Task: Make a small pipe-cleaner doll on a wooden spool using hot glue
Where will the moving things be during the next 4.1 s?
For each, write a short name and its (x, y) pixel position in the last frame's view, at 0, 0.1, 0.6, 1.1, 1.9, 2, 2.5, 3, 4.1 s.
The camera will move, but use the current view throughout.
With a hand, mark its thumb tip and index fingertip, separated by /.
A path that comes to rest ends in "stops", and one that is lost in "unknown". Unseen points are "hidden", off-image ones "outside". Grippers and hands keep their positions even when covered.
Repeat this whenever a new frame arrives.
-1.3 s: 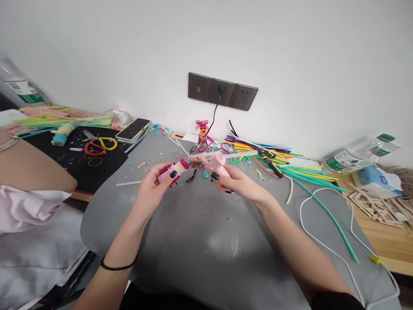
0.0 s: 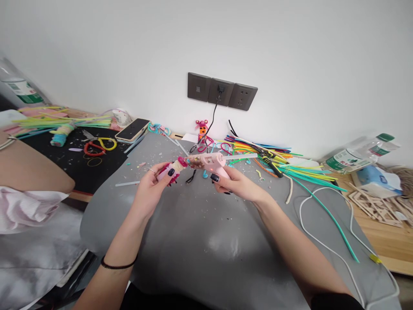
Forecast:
pink and cream pipe-cleaner doll: (175, 169) (175, 168) (160, 167) (125, 162) (178, 168) (179, 170) (183, 174) (184, 176) (199, 173)
pink hot glue gun: (212, 162) (211, 162) (206, 163) (144, 138) (149, 140) stops
blue pipe cleaner with curled ends: (205, 174) (205, 174) (205, 174) (205, 174) (205, 174) (205, 174) (210, 161) (207, 166) (207, 153)
left hand: (175, 169)/(172, 164) (175, 169)/(171, 164) (160, 169)/(157, 166) (125, 165)/(118, 155) (177, 168)/(173, 163) (179, 170)/(176, 165) (179, 173)/(183, 170) (184, 175)/(190, 174) (201, 176)/(197, 170)
right hand: (211, 177)/(206, 174) (210, 178)/(205, 173) (206, 175)/(202, 168) (153, 142)/(150, 133) (207, 172)/(206, 174) (206, 171)/(205, 174) (210, 162)/(213, 160) (206, 165)/(209, 163) (213, 157)/(214, 159)

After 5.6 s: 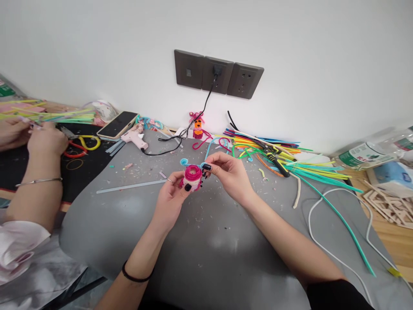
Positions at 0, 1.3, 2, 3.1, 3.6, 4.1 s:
blue pipe cleaner with curled ends: (193, 164) (188, 163) (188, 165) (200, 182) (203, 185) (200, 181)
left hand: (192, 182)/(189, 176) (187, 182)/(185, 174) (188, 184)/(183, 173) (187, 187)/(185, 181) (185, 187)/(188, 185) (185, 186)/(186, 182)
right hand: (202, 164)/(205, 167) (204, 167)/(201, 166) (207, 167)/(200, 171) (220, 160)/(215, 150) (231, 151)/(228, 141) (237, 161)/(231, 162)

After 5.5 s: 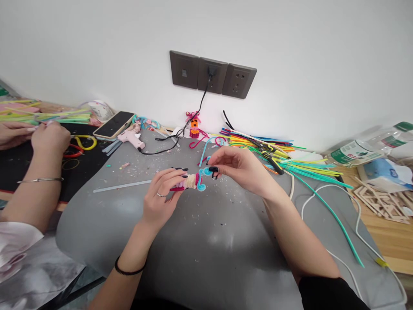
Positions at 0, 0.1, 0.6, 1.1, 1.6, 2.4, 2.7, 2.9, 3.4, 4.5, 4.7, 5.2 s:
pink and cream pipe-cleaner doll: (188, 182) (188, 182) (185, 181) (184, 180) (181, 182) (184, 185) (183, 187) (183, 187) (182, 187) (174, 184) (175, 184) (185, 192)
blue pipe cleaner with curled ends: (200, 179) (200, 179) (197, 179) (195, 178) (193, 179) (197, 182) (196, 184) (195, 185) (192, 180) (184, 177) (186, 176) (197, 188)
short straight blue pipe cleaner: hidden hidden (220, 141) (220, 143) (218, 145) (220, 167) (219, 176) (222, 181) stops
tiny blue pipe-cleaner scrap: (209, 171) (209, 170) (233, 160) (230, 162) (230, 162) hidden hidden hidden hidden hidden hidden hidden
left hand: (182, 182)/(185, 180) (182, 182)/(185, 180) (180, 182)/(182, 179) (178, 182)/(181, 180) (176, 184)/(178, 181) (179, 186)/(181, 184) (180, 188)/(179, 185) (180, 190)/(177, 185) (182, 192)/(175, 182) (172, 188)/(171, 178) (174, 188)/(172, 178) (180, 193)/(183, 188)
right hand: (212, 168)/(210, 167) (212, 167)/(209, 167) (242, 157)/(230, 155) (230, 149)/(223, 151) (225, 146)/(224, 144) (224, 168)/(219, 162) (225, 170)/(220, 171) (217, 169)/(213, 167) (223, 161)/(213, 158) (270, 156)/(269, 153) (258, 156)/(256, 157) (228, 175)/(226, 176)

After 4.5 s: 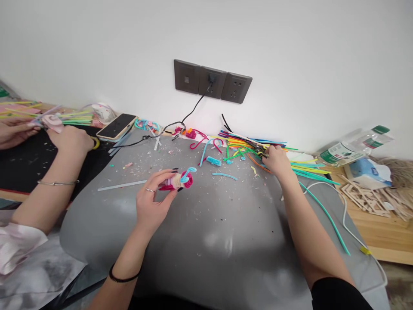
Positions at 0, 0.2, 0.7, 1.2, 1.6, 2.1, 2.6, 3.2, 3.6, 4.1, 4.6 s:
pink and cream pipe-cleaner doll: (178, 181) (179, 181) (189, 187) (192, 191) (195, 187) (195, 188) (194, 187) (191, 185) stops
blue pipe cleaner with curled ends: (187, 174) (189, 174) (200, 184) (204, 190) (206, 187) (206, 188) (206, 187) (202, 184) stops
short straight blue pipe cleaner: (225, 175) (225, 175) (224, 172) (221, 190) (222, 181) (223, 182) (222, 183) (218, 181) (217, 180) (217, 177) (213, 178)
left hand: (176, 185)/(175, 175) (178, 185)/(176, 175) (184, 189)/(187, 183) (186, 190)/(191, 187) (188, 187)/(194, 184) (188, 187)/(195, 185) (187, 188)/(194, 184) (185, 187)/(189, 182) (187, 188)/(186, 181) stops
right hand: (265, 157)/(264, 153) (254, 156)/(253, 157) (227, 174)/(225, 175) (227, 183)/(224, 187) (225, 180)/(224, 182) (224, 183)/(222, 184) (225, 184)/(222, 186) (222, 182)/(221, 185) (223, 181)/(222, 184) (222, 179)/(220, 181) (221, 180)/(219, 182)

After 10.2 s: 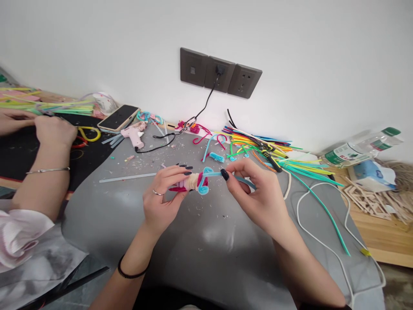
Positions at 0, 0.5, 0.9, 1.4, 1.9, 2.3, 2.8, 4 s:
short straight blue pipe cleaner: (222, 174) (222, 173) (220, 174) (218, 177) (217, 179) (216, 181) (217, 181) (226, 163)
right hand: (226, 175)/(223, 178) (226, 176)/(224, 179) (224, 176)/(222, 179) (224, 176)/(221, 181) (223, 180)/(220, 186) (218, 178)/(217, 192) (217, 183)/(213, 182) (234, 159)/(227, 174)

